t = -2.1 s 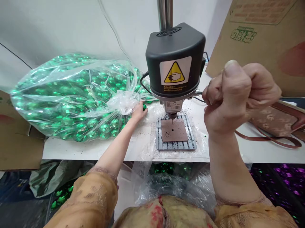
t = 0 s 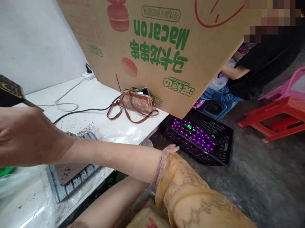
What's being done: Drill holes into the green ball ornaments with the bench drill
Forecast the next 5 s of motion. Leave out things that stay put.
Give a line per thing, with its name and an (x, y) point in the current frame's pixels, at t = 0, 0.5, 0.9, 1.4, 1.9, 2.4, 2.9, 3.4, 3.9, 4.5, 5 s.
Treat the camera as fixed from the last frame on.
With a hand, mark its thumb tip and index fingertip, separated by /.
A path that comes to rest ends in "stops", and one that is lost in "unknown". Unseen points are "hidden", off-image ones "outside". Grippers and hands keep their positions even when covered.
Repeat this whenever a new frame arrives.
green faceted ball ornament: outside outside outside (12, 175) (39, 174) (59, 164) (68, 164) stops

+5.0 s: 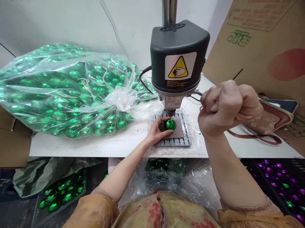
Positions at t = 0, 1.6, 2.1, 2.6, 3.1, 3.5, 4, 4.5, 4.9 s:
green faceted ball ornament: hidden hidden hidden (147, 96) (156, 114) (164, 119) (167, 122) (169, 123) (171, 124)
metal drill feed lever: (198, 93) (200, 89) (198, 89) (199, 86) (199, 89) stops
left hand: (174, 131)/(170, 119) (172, 132)/(166, 122) (157, 136)/(160, 133) (153, 95)/(151, 92) (156, 115)/(151, 109) (167, 125)/(164, 115) (170, 127)/(166, 116) (173, 128)/(168, 118) (175, 130)/(169, 119)
right hand: (231, 83)/(225, 112) (231, 43)/(229, 79) (232, 46)/(227, 85) (230, 50)/(226, 87) (234, 52)/(225, 89) (233, 54)/(227, 90) (234, 56)/(229, 90) (233, 57)/(230, 92) (234, 56)/(232, 93)

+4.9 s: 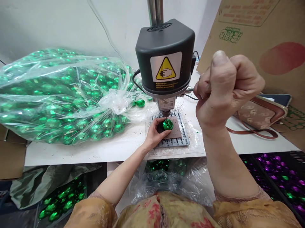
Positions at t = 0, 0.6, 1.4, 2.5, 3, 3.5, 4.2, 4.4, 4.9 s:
green faceted ball ornament: (141, 103) (141, 103) (141, 103) (143, 102) (158, 120) (163, 124) (167, 125) stops
metal drill feed lever: (191, 90) (190, 94) (190, 94) (189, 89) (190, 90) (190, 90) (189, 93) (190, 93) (190, 96)
left hand: (172, 131)/(165, 120) (171, 131)/(165, 120) (172, 130)/(165, 120) (148, 103)/(146, 101) (160, 122)/(157, 115) (167, 128)/(163, 118) (171, 130)/(166, 120) stops
right hand: (220, 55)/(223, 93) (214, 91)/(215, 115) (212, 89)/(215, 114) (218, 55)/(216, 92) (216, 55)/(216, 91) (218, 55)/(217, 91) (216, 85)/(217, 113) (212, 91)/(214, 115) (204, 108)/(208, 122)

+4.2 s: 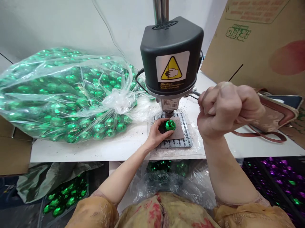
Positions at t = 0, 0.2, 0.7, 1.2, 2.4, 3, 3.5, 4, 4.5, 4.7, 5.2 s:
green faceted ball ornament: hidden hidden hidden hidden (138, 102) (162, 120) (168, 125) stops
left hand: (173, 130)/(168, 120) (174, 130)/(168, 120) (173, 131)/(168, 120) (172, 135)/(165, 126) (143, 102)/(140, 101) (163, 122)/(159, 115) (172, 130)/(167, 119) (175, 132)/(168, 119) stops
right hand: (225, 86)/(224, 115) (221, 92)/(220, 117) (211, 110)/(214, 124) (228, 40)/(227, 81) (229, 47)/(223, 87) (230, 50)/(226, 89) (229, 53)/(228, 91) (229, 66)/(227, 104) (223, 92)/(221, 116) (216, 98)/(219, 119) (208, 112)/(215, 126)

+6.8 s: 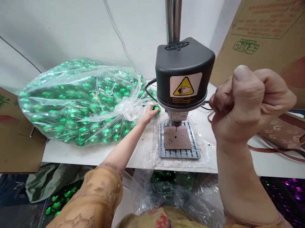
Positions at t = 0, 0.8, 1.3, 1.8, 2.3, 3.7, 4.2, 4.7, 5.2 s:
green faceted ball ornament: hidden (172, 130) (176, 134) (177, 134) (177, 134) hidden hidden hidden hidden
right hand: (239, 69)/(234, 104) (240, 71)/(236, 104) (242, 73)/(237, 108) (239, 101)/(237, 127) (227, 114)/(232, 135) (241, 63)/(238, 99) (238, 66)/(236, 102) (239, 69)/(236, 104) (242, 71)/(238, 105)

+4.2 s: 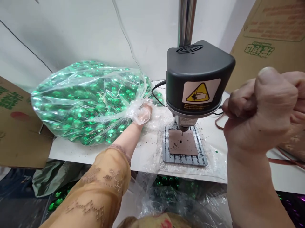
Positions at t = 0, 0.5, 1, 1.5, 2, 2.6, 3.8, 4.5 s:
green faceted ball ornament: hidden hidden (170, 131) (178, 136) (182, 138) (182, 138) (179, 142) hidden
metal drill feed lever: (221, 107) (221, 108) (222, 110) (224, 111) (224, 111) (222, 113) stops
right hand: (262, 72)/(257, 110) (263, 75)/(257, 113) (266, 77)/(259, 115) (267, 78)/(257, 114) (264, 80)/(262, 116) (261, 112)/(256, 138) (262, 73)/(263, 111) (270, 76)/(258, 113)

